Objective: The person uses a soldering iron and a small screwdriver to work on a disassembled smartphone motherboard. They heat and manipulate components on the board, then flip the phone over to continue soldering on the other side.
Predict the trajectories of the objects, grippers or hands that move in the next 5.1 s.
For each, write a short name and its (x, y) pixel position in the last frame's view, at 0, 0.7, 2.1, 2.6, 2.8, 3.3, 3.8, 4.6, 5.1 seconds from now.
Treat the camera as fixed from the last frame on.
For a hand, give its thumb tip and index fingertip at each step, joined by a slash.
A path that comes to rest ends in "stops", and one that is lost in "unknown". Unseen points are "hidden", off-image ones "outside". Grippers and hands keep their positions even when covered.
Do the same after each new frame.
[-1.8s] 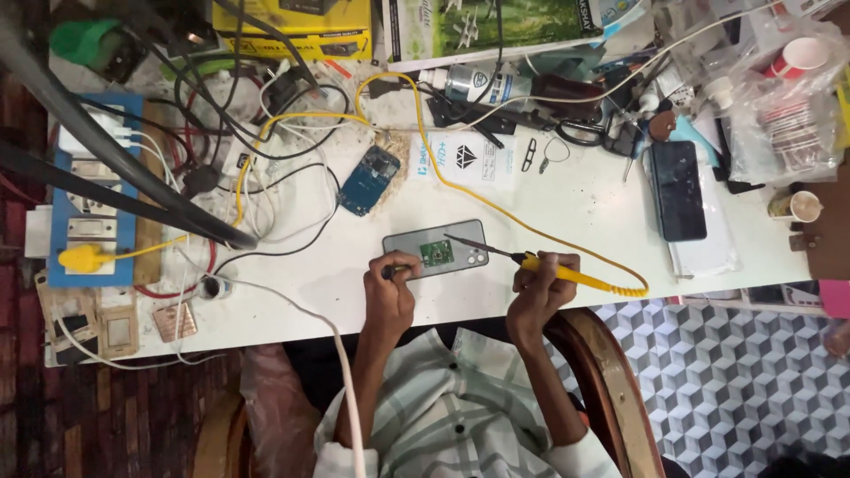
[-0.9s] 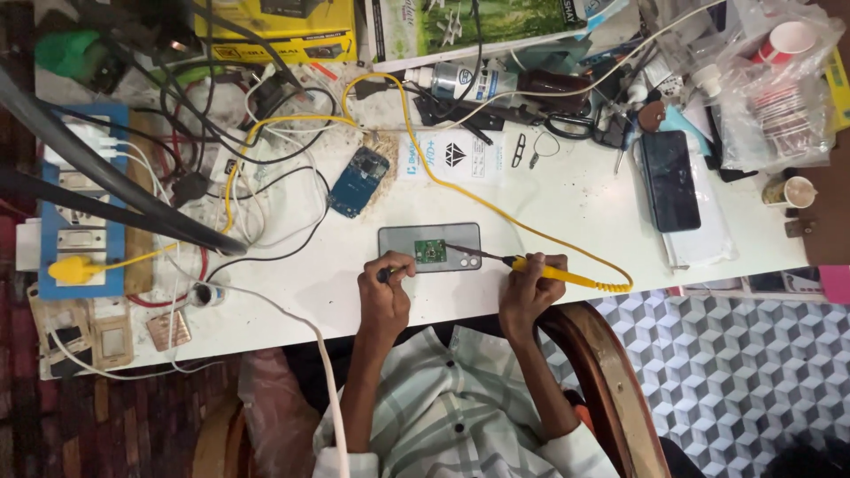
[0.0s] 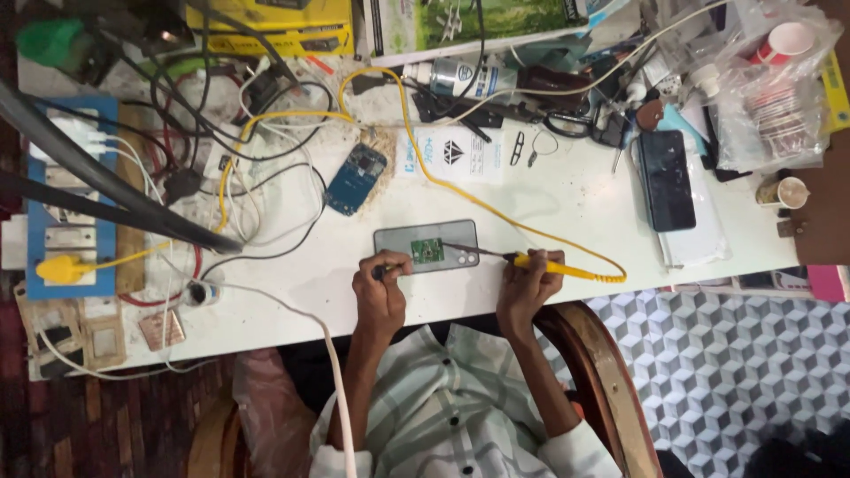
yellow soldering iron: (534, 264) (528, 263) (539, 260) (530, 254) (529, 254) (524, 258) (505, 254) (490, 246) (486, 234)
right hand: (545, 254)/(534, 261) (527, 250)/(525, 253) (553, 250)/(541, 257) (538, 243)/(532, 252) (536, 243)/(531, 252) (527, 239)/(523, 250) (493, 244)/(491, 237) (461, 231)/(470, 243) (451, 226)/(462, 241)

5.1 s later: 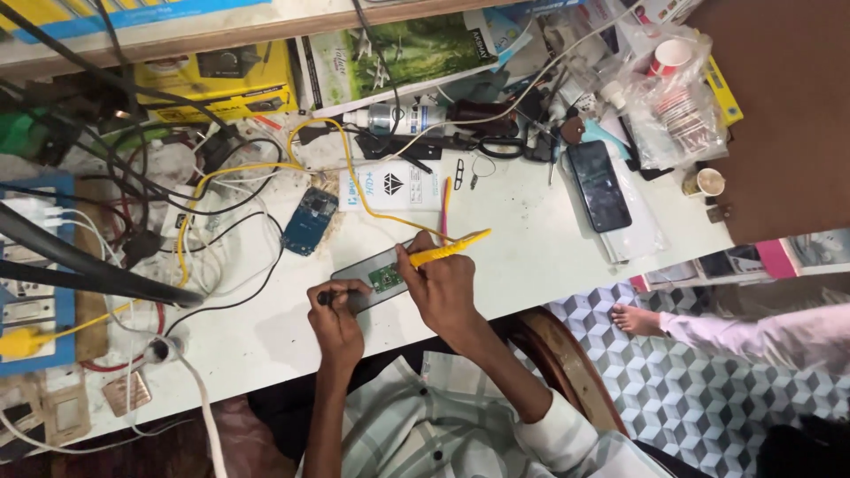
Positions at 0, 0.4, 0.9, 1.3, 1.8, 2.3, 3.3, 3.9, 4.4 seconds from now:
yellow soldering iron: (429, 255) (418, 248) (407, 238) (363, 240) (341, 250) (329, 263) (307, 259) (320, 248) (320, 253)
small black and green screwdriver: (332, 296) (305, 292) (293, 266) hidden hidden hidden hidden hidden hidden
small green circuit board: (385, 278) (385, 278) (385, 278) (385, 278) (385, 278) (385, 278) (385, 278) (393, 312) hidden
yellow and pink toothbrush: (445, 210) (445, 210) (445, 210) (445, 210) (449, 242) (441, 305) (423, 316) (384, 332) (395, 336)
left hand: (338, 290)/(343, 287) (300, 332)/(319, 306) (372, 288)/(361, 250) (368, 238)/(371, 234) (340, 240)/(348, 241) (322, 251)/(329, 243) (266, 267)/(281, 256) (289, 249)/(298, 243) (295, 252)/(301, 249)
right hand: (396, 252)/(408, 265) (387, 253)/(402, 264) (383, 257)/(394, 248) (404, 278)/(416, 251) (473, 254)/(445, 247) (451, 305)/(449, 297) (422, 319)/(430, 306) (400, 334)/(396, 310) (427, 316)/(408, 309)

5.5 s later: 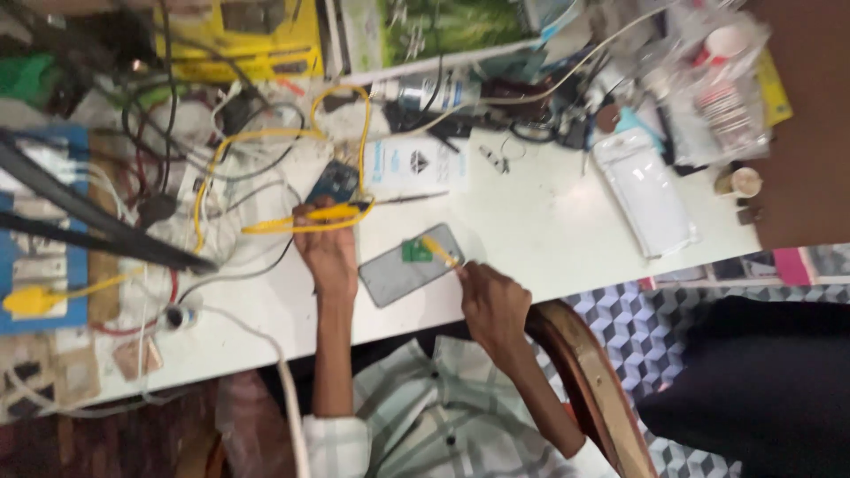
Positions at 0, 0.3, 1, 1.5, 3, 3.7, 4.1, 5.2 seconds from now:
yellow soldering iron: (335, 214) (325, 215) (316, 231) (329, 222) (504, 251) (570, 138) outside hidden
yellow and pink toothbrush: (458, 268) (462, 264) (475, 293) (476, 282) (505, 314) (552, 256) outside hidden
left hand: (304, 215)/(312, 210) (298, 218)/(301, 211) (289, 229)/(295, 221) (303, 226)/(309, 220) (507, 283)/(490, 269) (410, 366)/(411, 363) (311, 317)/(317, 309) (344, 317)/(337, 306)
right hand: (458, 269)/(465, 279) (454, 274)/(465, 265) (465, 294)/(476, 289) (480, 284)/(486, 294) (509, 255)/(518, 230) (556, 138)/(593, 119) outside unknown

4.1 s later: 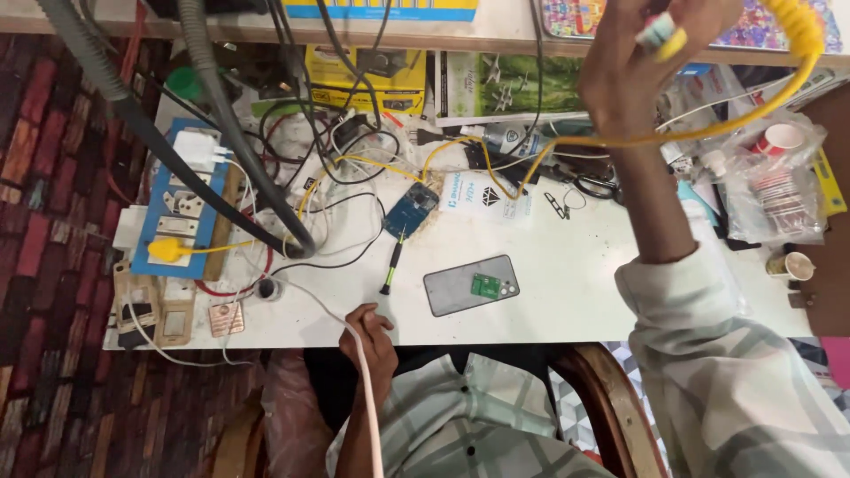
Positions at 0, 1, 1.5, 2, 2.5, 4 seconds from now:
yellow and pink toothbrush: (668, 37) hidden hidden hidden (538, 291) (537, 304)
left hand: (370, 310)/(374, 305) (398, 315)/(392, 306) (394, 315)/(392, 307) (396, 319)/(390, 308) (448, 312)/(422, 266) (472, 302)/(488, 289)

